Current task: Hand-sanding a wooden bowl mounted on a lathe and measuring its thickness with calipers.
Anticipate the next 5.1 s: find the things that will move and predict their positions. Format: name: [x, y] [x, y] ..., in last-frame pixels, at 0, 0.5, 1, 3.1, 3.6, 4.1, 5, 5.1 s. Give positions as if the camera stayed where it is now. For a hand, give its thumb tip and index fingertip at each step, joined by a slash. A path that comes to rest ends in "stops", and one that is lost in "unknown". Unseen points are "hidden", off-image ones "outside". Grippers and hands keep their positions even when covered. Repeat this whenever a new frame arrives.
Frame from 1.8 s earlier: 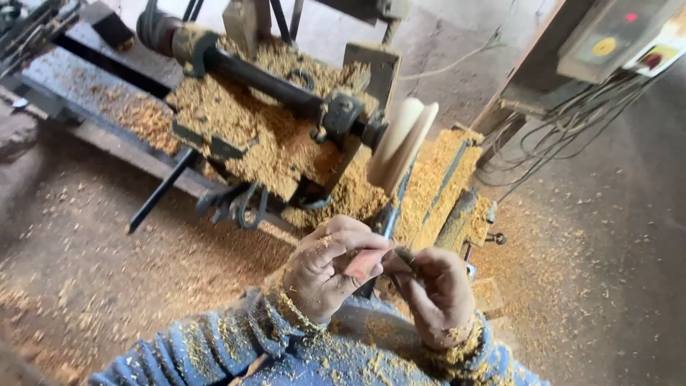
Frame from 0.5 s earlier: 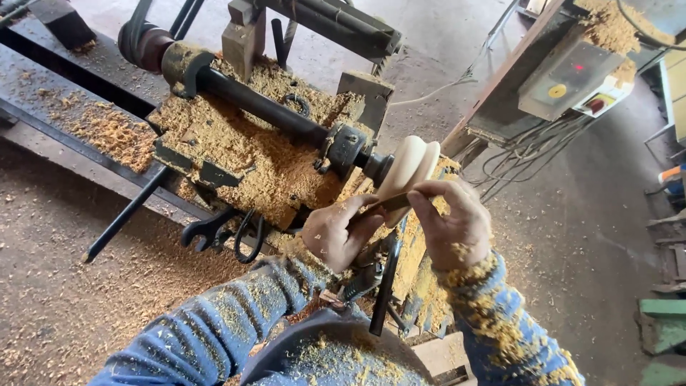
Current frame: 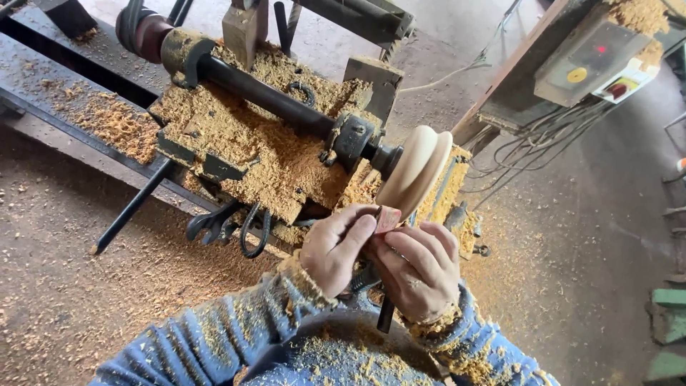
folded reddish-brown sandpaper strip: [387, 220] [392, 228] [400, 182] hidden hidden [377, 192] [374, 197] [374, 197]
left hand: [377, 219]/[388, 215] [383, 224]/[391, 216] [384, 188]/[378, 190] [347, 213]/[341, 211] [367, 207]/[360, 208] [372, 205]/[371, 204] [371, 211]/[366, 213] [372, 212]/[364, 213]
right hand: [374, 249]/[374, 251] [396, 232]/[399, 224] [405, 182]/[430, 155] [345, 265]/[362, 229] [344, 272]/[343, 254] [339, 267]/[333, 256] [350, 263]/[358, 246] [350, 262]/[363, 241]

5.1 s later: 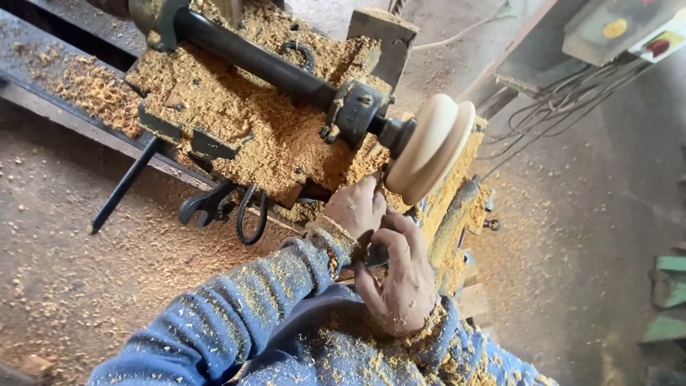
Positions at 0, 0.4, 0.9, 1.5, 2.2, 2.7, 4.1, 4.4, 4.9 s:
folded reddish-brown sandpaper strip: [383, 177] [383, 175] [384, 173] [385, 170] [384, 177] hidden [371, 185] [375, 185] [385, 213]
left hand: [380, 194]/[372, 195] [380, 204]/[377, 201] [377, 202]/[378, 196] [384, 189]/[379, 191] [382, 195]/[376, 197] [376, 193]/[384, 212] [371, 198]/[367, 208] [368, 203]/[370, 200] [373, 225]/[375, 207]
right hand: [357, 261]/[371, 236] [365, 262]/[380, 214] [336, 264]/[367, 203] [316, 258]/[357, 197] [329, 255]/[359, 202] [343, 256]/[367, 205] [320, 270]/[353, 202] [322, 269]/[353, 208] [381, 226]/[395, 193]

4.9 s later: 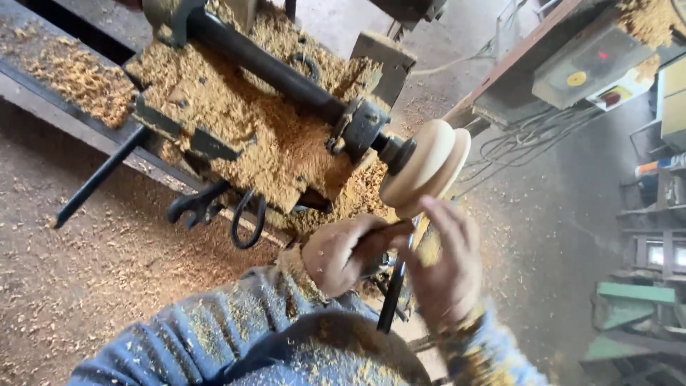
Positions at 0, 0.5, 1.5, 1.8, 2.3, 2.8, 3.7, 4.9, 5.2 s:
folded reddish-brown sandpaper strip: [394, 229] [408, 186] [408, 170] [411, 176] [414, 184] [410, 166] [410, 171] [410, 170] [406, 176]
left hand: [383, 240]/[386, 223] [405, 189]/[402, 182] [409, 173]/[396, 173] [412, 178]/[402, 175] [407, 176]/[401, 179] [411, 172]/[401, 168] [412, 180]/[401, 175] [407, 188]/[403, 174] [401, 190]/[402, 175]
right hand: [394, 242]/[415, 211] [419, 169]/[442, 170] [409, 152]/[430, 148] [418, 158]/[438, 153] [427, 164]/[447, 157] [413, 150]/[428, 146] [416, 154]/[426, 147] [406, 143]/[421, 140] [399, 144]/[409, 143]

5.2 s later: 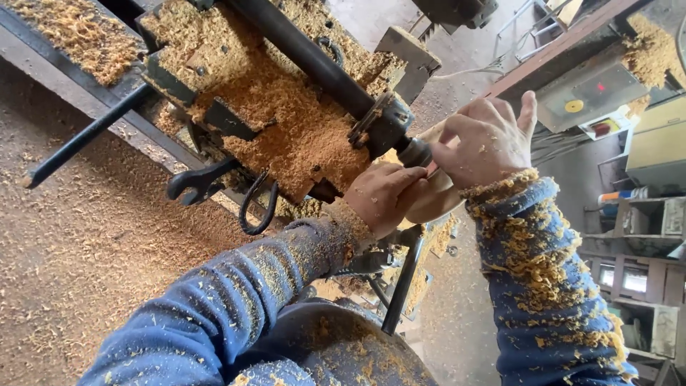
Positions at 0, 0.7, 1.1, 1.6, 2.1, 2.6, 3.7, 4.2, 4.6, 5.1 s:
folded reddish-brown sandpaper strip: [431, 169] [417, 183] [416, 184] [414, 187] [432, 183] [424, 177] [438, 173] [434, 171] [434, 175] [435, 165]
left hand: [426, 184]/[427, 169] [409, 193]/[414, 183] [409, 194]/[415, 187] [408, 202]/[415, 190] [416, 214]/[433, 190] [415, 190]/[420, 174] [434, 179]/[436, 173] [429, 180]/[426, 174] [426, 176]/[427, 174] [433, 178]/[432, 164]
right hand: [430, 136]/[438, 137] [418, 159]/[423, 156] [420, 162]/[424, 159] [424, 166]/[430, 163] [437, 169]/[459, 169] [428, 163]/[445, 164] [446, 165]/[468, 165] [443, 157]/[453, 160] [447, 162]/[474, 155] [441, 158]/[464, 143]

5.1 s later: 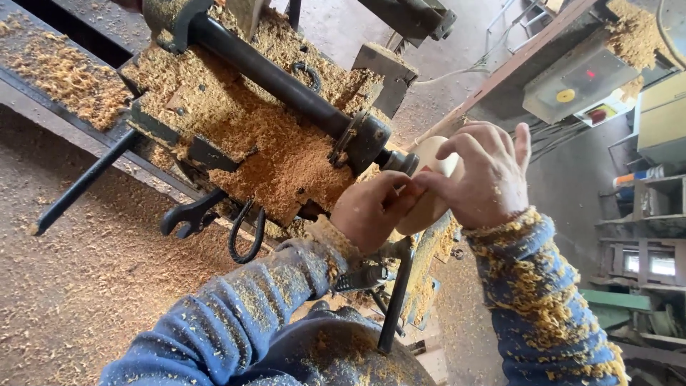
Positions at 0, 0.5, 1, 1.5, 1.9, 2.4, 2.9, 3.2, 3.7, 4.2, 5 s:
folded reddish-brown sandpaper strip: [416, 182] [443, 188] [455, 244] [441, 273] [436, 284] [440, 313] [441, 301] [447, 264] [449, 216] [460, 211] [479, 214]
left hand: [416, 196]/[414, 182] [441, 203]/[437, 193] [433, 259]/[445, 232] [448, 292]/[432, 275] [452, 313]/[442, 263] [456, 333]/[459, 295] [450, 335]/[436, 314] [440, 280]/[441, 261] [427, 240]/[443, 216] [432, 238]/[459, 217] [452, 245]/[486, 228]
right hand: [420, 175]/[442, 159] [443, 187]/[470, 167] [487, 262]/[480, 253] [427, 316]/[420, 275] [414, 333]/[434, 284] [429, 345]/[431, 293] [468, 297]/[461, 295] [464, 267]/[466, 268] [459, 210]/[472, 217] [460, 202]/[473, 212] [463, 211]/[462, 215]

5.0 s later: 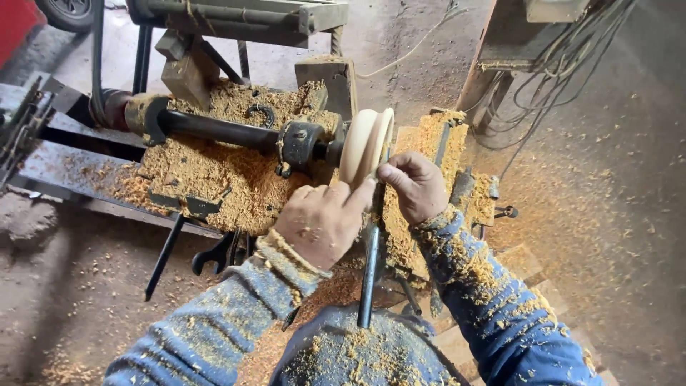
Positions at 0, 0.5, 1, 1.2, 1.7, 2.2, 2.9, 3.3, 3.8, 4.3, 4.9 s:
folded reddish-brown sandpaper strip: [382, 163] [385, 166] [372, 169] [363, 181] [368, 186] [354, 185] [332, 181] [334, 181] [352, 188] [336, 204] [337, 199]
left hand: [356, 202]/[375, 174] [358, 204]/[380, 178] [344, 204]/[360, 179] [340, 215]/[351, 190] [350, 211]/[361, 185] [348, 220]/[351, 195] [317, 223]/[312, 197] [322, 218]/[313, 197] [344, 211]/[338, 203] [342, 210]/[334, 202] [336, 205]/[323, 195]
right hand: [374, 166]/[382, 169] [380, 163]/[387, 170] [369, 161]/[383, 171] [361, 170]/[379, 179] [370, 176]/[385, 185] [350, 190]/[362, 190] [345, 180]/[352, 187] [350, 177]/[358, 185] [361, 170]/[374, 175] [344, 198]/[352, 199] [347, 199]/[363, 196]

